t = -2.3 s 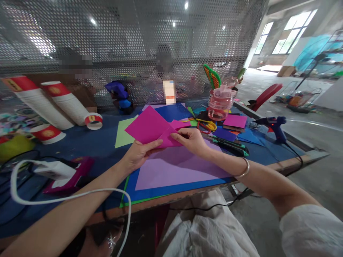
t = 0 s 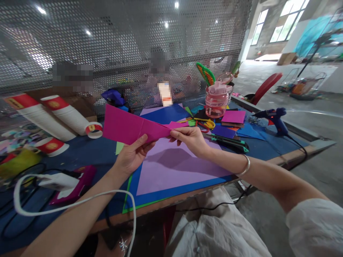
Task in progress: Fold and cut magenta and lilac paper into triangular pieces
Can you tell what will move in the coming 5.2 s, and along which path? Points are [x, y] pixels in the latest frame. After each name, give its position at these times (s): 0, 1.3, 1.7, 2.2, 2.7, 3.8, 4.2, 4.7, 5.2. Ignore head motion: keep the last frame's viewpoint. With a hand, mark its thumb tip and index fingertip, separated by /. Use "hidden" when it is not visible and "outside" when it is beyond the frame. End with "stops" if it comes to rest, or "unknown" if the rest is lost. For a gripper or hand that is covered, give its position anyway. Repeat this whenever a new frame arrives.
magenta paper sheet: [132, 128] [147, 135] [152, 134] [154, 130] [154, 132] [152, 133] [154, 130] [166, 159] [162, 157]
left hand: [150, 135]/[144, 131] [162, 146]/[159, 136] [164, 147]/[162, 138] [159, 144]/[162, 143] [162, 147]/[163, 142] [166, 148]/[160, 156] [157, 143]/[156, 156] [163, 157]/[162, 161] [167, 166]/[175, 173]
right hand: [169, 131]/[167, 137] [163, 142]/[172, 143] [166, 138]/[177, 144] [166, 133]/[180, 141] [168, 136]/[180, 143] [168, 137]/[182, 142] [169, 134]/[180, 140] [170, 154]/[179, 156] [175, 155]/[177, 149]

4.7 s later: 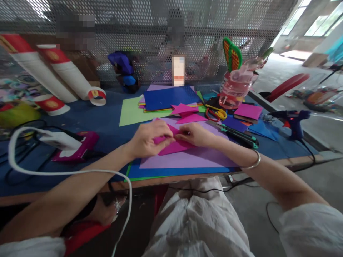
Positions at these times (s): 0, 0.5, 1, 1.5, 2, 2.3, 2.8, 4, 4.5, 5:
left hand: [171, 136]/[169, 140] [172, 147]/[179, 155] [173, 147]/[177, 146] [173, 148]/[179, 142] [172, 150]/[177, 143] [171, 149]/[179, 141] [172, 149]/[178, 142] [172, 148]/[178, 141] [172, 148]/[177, 146] [172, 148]/[178, 141]
right hand: [175, 136]/[184, 140] [179, 138]/[182, 133] [182, 133]/[184, 129] [182, 144]/[183, 144] [182, 152]/[187, 151] [196, 149]/[203, 147] [190, 146]/[195, 145] [203, 147]/[210, 148] [175, 156]/[176, 152] [197, 155]/[201, 147]

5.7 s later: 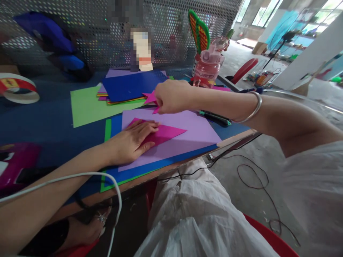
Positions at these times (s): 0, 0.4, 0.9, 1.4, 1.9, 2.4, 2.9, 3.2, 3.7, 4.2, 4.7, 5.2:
magenta paper sheet: [156, 133] [153, 133] [156, 132] [155, 133] [154, 132] [141, 125] [150, 125] [150, 126] [145, 127] [148, 127] [145, 127] [141, 91]
left hand: [153, 141]/[158, 134] [153, 141]/[157, 138] [153, 141]/[158, 133] [153, 142]/[159, 133] [154, 142]/[154, 113] [132, 113]/[119, 113] [157, 138]/[144, 140] [150, 141]/[138, 140] [141, 146]/[124, 144] [153, 143]/[137, 145] [138, 109]/[124, 120] [133, 102]/[124, 105]

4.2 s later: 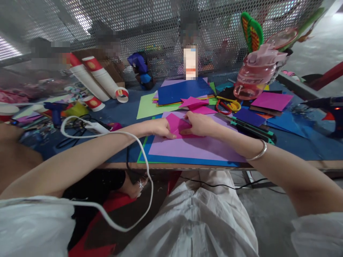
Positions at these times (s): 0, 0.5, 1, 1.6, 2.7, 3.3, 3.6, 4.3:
magenta paper sheet: [177, 126] [174, 126] [174, 97] [166, 96] [169, 94] [171, 97] [169, 96] [170, 100]
left hand: [177, 141]/[164, 139] [171, 111]/[160, 118] [166, 106]/[162, 107] [160, 104]/[161, 105] [161, 104]/[162, 111] [162, 105]/[165, 107] [165, 107]/[163, 109] [169, 112]/[169, 110]
right hand: [181, 132]/[186, 120] [181, 131]/[184, 124] [185, 102]/[186, 104] [179, 108]/[181, 108] [174, 100]/[183, 107] [173, 105]/[177, 104] [172, 105]/[178, 109] [172, 108]/[183, 110]

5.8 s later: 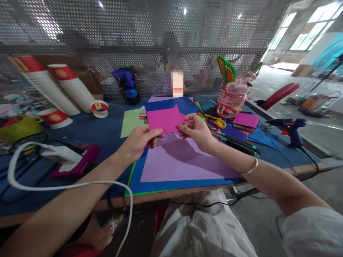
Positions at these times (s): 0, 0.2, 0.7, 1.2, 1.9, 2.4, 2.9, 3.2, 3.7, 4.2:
magenta paper sheet: [164, 121] [163, 122] [170, 130] [167, 138] [166, 138] [164, 141] [167, 138] [167, 143] [165, 145] [169, 153]
left hand: [165, 131]/[161, 138] [164, 131]/[158, 137] [151, 114]/[149, 131] [166, 130]/[163, 129] [160, 127]/[161, 129] [156, 124]/[157, 131] [149, 116]/[154, 123] [169, 135]/[165, 135] [167, 136]/[164, 141] [170, 139]/[163, 146]
right hand: [175, 124]/[185, 121] [176, 123]/[181, 124] [180, 123]/[180, 128] [176, 128]/[178, 131] [177, 129]/[179, 132] [174, 130]/[177, 133] [174, 129]/[179, 132] [173, 134]/[176, 137] [172, 137]/[171, 137] [172, 140]/[174, 144]

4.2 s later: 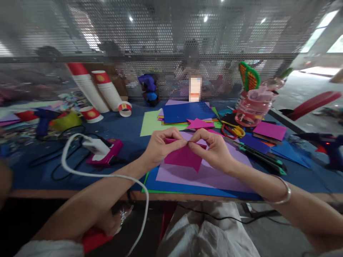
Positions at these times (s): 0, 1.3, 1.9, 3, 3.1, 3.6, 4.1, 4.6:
magenta paper sheet: [183, 155] [180, 146] [184, 159] [197, 168] stops
left hand: [185, 141]/[178, 148] [179, 133]/[173, 135] [189, 142]/[182, 144] [182, 163]/[189, 164] stops
right hand: [187, 143]/[188, 146] [188, 133]/[194, 139] [184, 142]/[189, 148] [193, 155]/[197, 153] [194, 155]/[198, 153] [202, 156]/[206, 153] [209, 156]/[214, 154] [213, 154]/[218, 152]

